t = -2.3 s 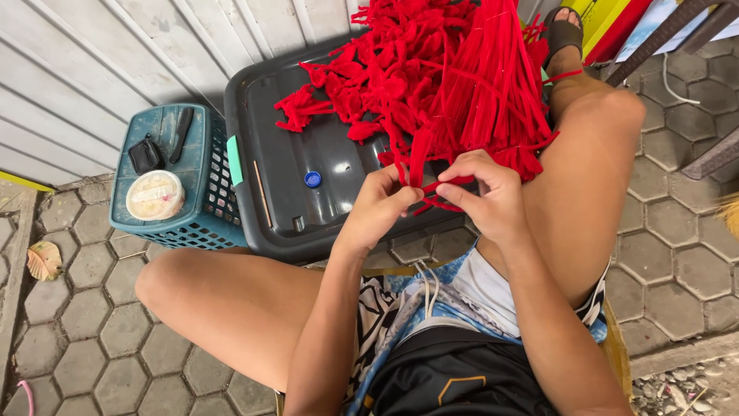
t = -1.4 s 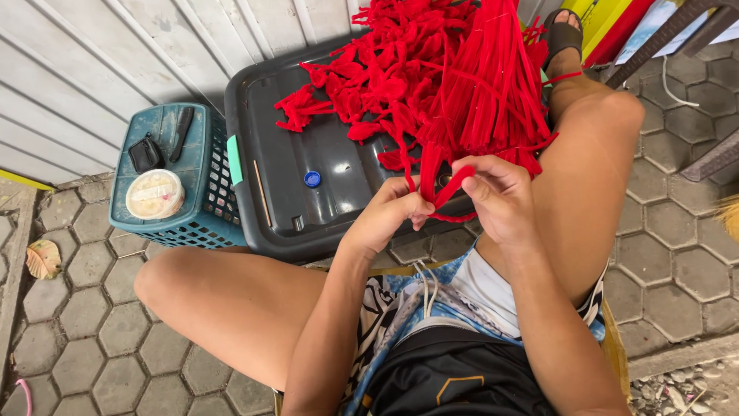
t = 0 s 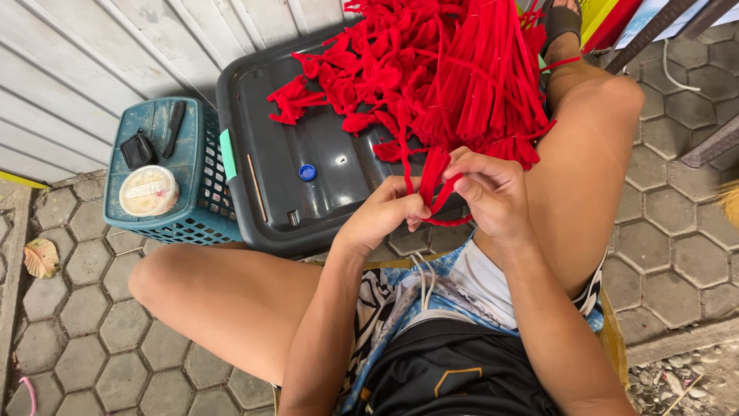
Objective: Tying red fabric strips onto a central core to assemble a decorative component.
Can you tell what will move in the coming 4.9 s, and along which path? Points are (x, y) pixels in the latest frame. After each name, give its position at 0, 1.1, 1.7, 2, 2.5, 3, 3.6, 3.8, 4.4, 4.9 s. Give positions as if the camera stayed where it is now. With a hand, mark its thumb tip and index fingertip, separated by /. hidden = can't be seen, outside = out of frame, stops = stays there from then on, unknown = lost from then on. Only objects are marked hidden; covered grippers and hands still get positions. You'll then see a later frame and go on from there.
small bunch of red pipe cleaners: (432, 191) (427, 192) (415, 161) (414, 156) (407, 155) (414, 167) (399, 165) (410, 166) (407, 170) (403, 171)
left hand: (428, 212)/(427, 212) (423, 210)/(417, 215) (394, 158)/(401, 169) (392, 154)/(400, 160) (393, 152)/(401, 164) (400, 160)/(409, 174) (379, 164)/(386, 175) (393, 160)/(402, 163) (389, 156)/(397, 169) (385, 169)/(388, 185)
right hand: (455, 182)/(446, 177) (442, 174)/(444, 160) (442, 160)/(450, 160) (438, 167)/(439, 175) (440, 165)/(440, 146) (427, 179)/(430, 168) (452, 166)/(440, 153) (451, 158)/(439, 155) (445, 165)/(441, 186) (440, 166)/(431, 185)

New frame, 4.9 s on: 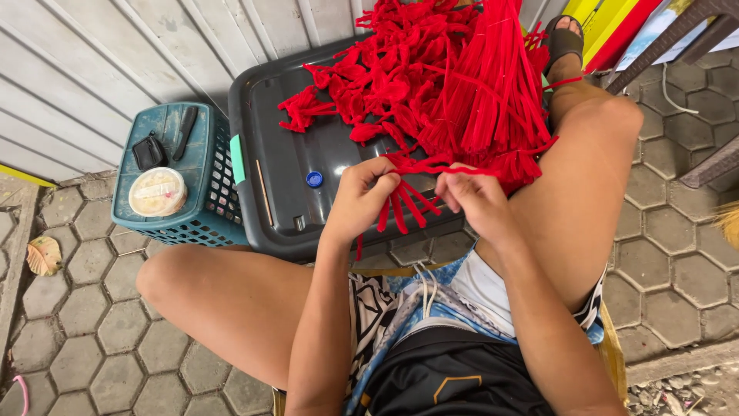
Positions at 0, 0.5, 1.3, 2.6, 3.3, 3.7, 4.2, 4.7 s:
small bunch of red pipe cleaners: (411, 179) (404, 178) (403, 174) (432, 162) (433, 166) (439, 163) (439, 174) (430, 178)
left hand: (394, 177)/(396, 192) (389, 172)/(394, 187) (385, 167)/(392, 183) (415, 161)/(421, 163) (424, 165)/(426, 174) (426, 168)/(424, 156) (427, 165)/(456, 160) (431, 172)/(432, 149)
right hand: (448, 176)/(438, 194) (435, 186)/(435, 203) (426, 189)/(427, 206) (442, 169)/(446, 174) (438, 172)/(441, 177) (448, 166)/(445, 178) (422, 188)/(428, 198) (444, 173)/(438, 173)

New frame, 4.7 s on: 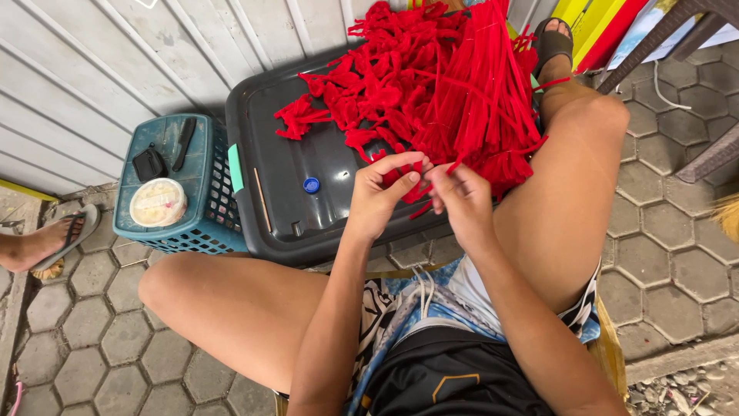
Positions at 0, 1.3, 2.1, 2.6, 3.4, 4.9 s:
small bunch of red pipe cleaners: (420, 179) (427, 200) (431, 210) (410, 175) (388, 169) (409, 188)
left hand: (421, 173)/(421, 150) (438, 234)/(468, 228) (447, 230)/(466, 207) (427, 179)/(425, 164) (407, 165)/(402, 158) (423, 194)/(423, 186)
right hand: (434, 174)/(429, 174) (433, 190)/(431, 190) (449, 181)/(443, 186) (424, 185)/(431, 182) (434, 168)/(444, 172) (426, 192)/(429, 195)

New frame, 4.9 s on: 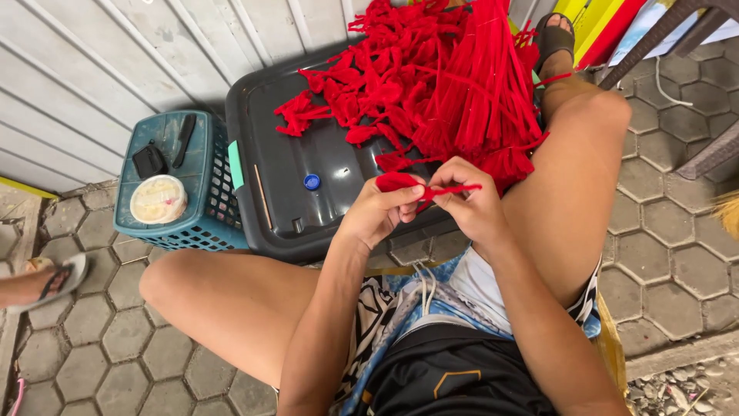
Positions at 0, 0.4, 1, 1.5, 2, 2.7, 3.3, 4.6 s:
small bunch of red pipe cleaners: (409, 186) (402, 178) (413, 180) (405, 176) (410, 158) (419, 207) (424, 190) hidden
left hand: (423, 191)/(423, 184) (419, 190)/(404, 172) (437, 192)/(428, 181) (420, 171)/(420, 159) (394, 152)/(406, 149) (436, 180)/(437, 196) (430, 186)/(430, 176) (290, 231)/(308, 189)
right hand: (426, 189)/(429, 192) (427, 186)/(424, 192) (431, 193)/(429, 190) (415, 194)/(415, 190) (421, 177)/(427, 169) (439, 182)/(428, 175) (439, 169)/(415, 164) unknown

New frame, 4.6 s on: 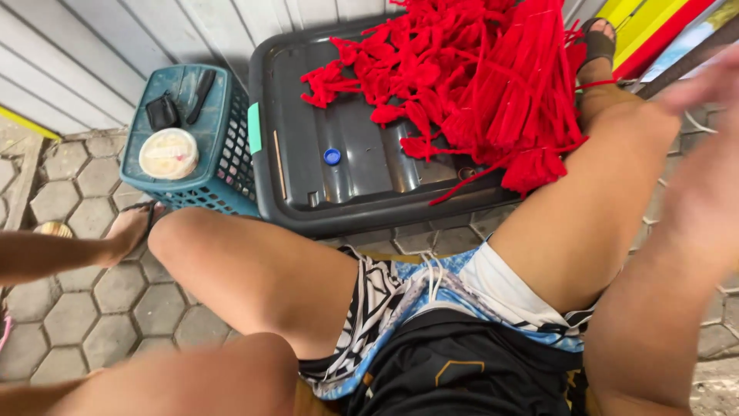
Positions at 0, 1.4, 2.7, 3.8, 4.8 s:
small bunch of red pipe cleaners: hidden hidden hidden (439, 156) (453, 144)
large bundle of straight red pipe cleaners: (523, 83) (514, 75) (499, 68) stops
left hand: (352, 211)/(372, 167) (355, 113)/(359, 110) (393, 123)/(401, 121) (436, 153)/(435, 151) (444, 152)/(448, 152)

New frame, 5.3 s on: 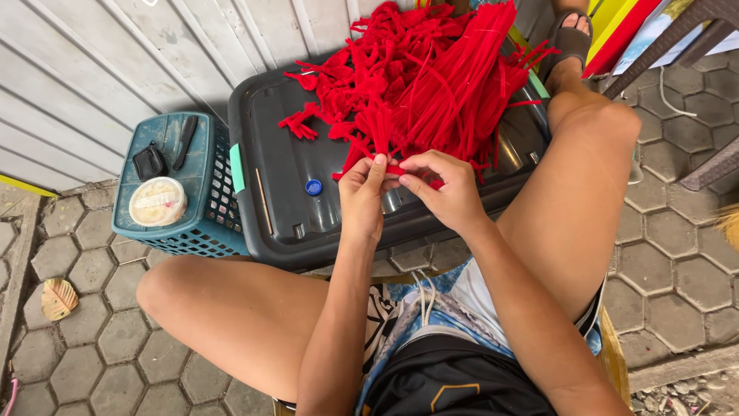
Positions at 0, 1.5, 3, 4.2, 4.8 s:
small bunch of red pipe cleaners: (390, 164) (441, 168) (416, 165) (400, 164) (400, 165)
left hand: (383, 155)/(393, 162) (435, 183)/(433, 185) (394, 160)/(400, 159) (385, 157)/(376, 145) (390, 159)/(384, 149)
right hand: (401, 176)/(400, 167) (465, 133)/(467, 138) (437, 158)/(443, 164) (423, 169)/(424, 175) (421, 171)/(419, 163)

